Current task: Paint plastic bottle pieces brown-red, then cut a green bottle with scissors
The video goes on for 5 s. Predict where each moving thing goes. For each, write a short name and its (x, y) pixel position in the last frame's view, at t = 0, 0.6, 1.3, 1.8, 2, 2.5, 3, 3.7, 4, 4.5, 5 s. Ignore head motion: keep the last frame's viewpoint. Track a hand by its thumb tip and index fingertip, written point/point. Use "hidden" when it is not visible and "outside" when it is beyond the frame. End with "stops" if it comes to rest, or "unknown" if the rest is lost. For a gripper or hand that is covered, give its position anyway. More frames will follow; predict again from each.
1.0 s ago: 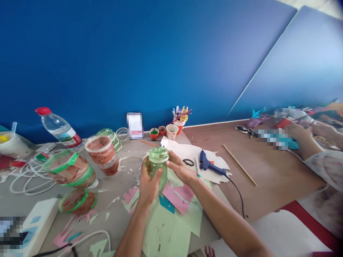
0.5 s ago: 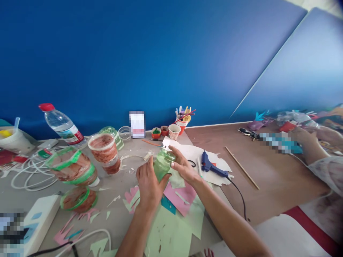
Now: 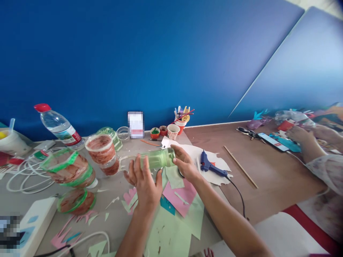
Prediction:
cut green plastic bottle: (158, 159) (147, 154) (155, 153) (155, 154) (147, 152) (155, 152) (158, 154) (149, 152) (151, 151) (147, 151) (146, 150)
left hand: (160, 169)/(146, 156) (159, 166)/(155, 157) (164, 168)/(152, 155) (163, 168)/(150, 157) (158, 164)/(146, 157) (163, 168)/(154, 156) (163, 170)/(153, 156) (157, 165)/(148, 156) (159, 164)/(153, 156) (155, 163)/(150, 155) (155, 162)/(148, 156)
right hand: (173, 158)/(171, 146) (162, 174)/(166, 159) (169, 162)/(166, 165) (169, 165)/(167, 171) (171, 164)/(167, 170) (169, 161)/(165, 165) (170, 163)/(168, 168) (165, 168)/(164, 174) (175, 153)/(175, 160) (172, 155)/(173, 158) (174, 153)/(172, 158)

